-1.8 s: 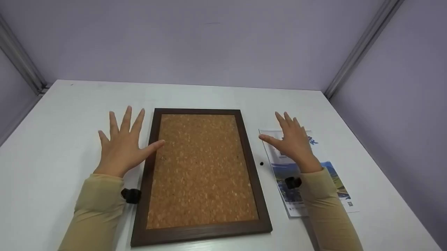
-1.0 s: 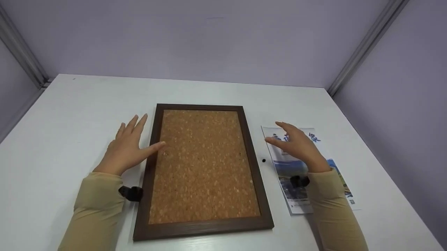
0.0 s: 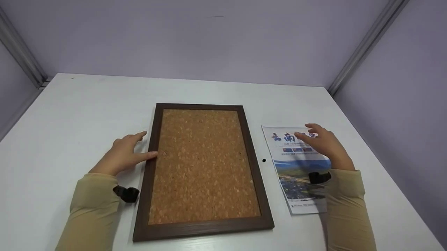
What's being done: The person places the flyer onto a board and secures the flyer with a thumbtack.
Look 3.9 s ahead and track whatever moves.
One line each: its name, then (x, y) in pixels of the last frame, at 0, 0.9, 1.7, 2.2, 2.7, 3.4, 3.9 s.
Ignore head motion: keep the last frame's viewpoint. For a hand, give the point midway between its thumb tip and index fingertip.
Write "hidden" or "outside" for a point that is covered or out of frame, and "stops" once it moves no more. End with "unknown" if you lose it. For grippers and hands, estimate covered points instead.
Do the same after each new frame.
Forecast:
printed travel flyer: (306, 165) (306, 165) (300, 164) (303, 161) (297, 149) (293, 140) (290, 136)
left hand: (155, 141) (157, 146) (157, 146) (157, 146) (158, 146) (158, 146) (170, 154)
right hand: (299, 129) (321, 140) (322, 150) (329, 141) (330, 125) (327, 116) (329, 117)

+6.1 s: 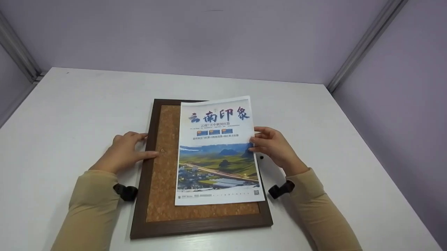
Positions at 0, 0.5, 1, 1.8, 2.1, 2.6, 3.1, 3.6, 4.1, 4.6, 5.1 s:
small black thumbtack: (262, 158) (262, 158) (262, 158) (262, 158) (262, 158) (262, 158) (262, 158) (262, 158) (274, 164) (275, 165) (271, 162)
left hand: (156, 142) (163, 134) (165, 135) (169, 142) unknown
right hand: (251, 133) (254, 132) (256, 133) (257, 136) (258, 135) (266, 130) (266, 131) (275, 136) (279, 150) (281, 154) (278, 150)

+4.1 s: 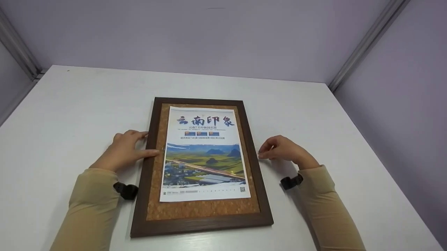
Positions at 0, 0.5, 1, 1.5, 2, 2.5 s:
small black thumbtack: (261, 155) (261, 157) (259, 153) (256, 143) (234, 125) (224, 105)
right hand: (260, 154) (262, 157) (259, 154) (256, 143) (236, 125) (225, 106)

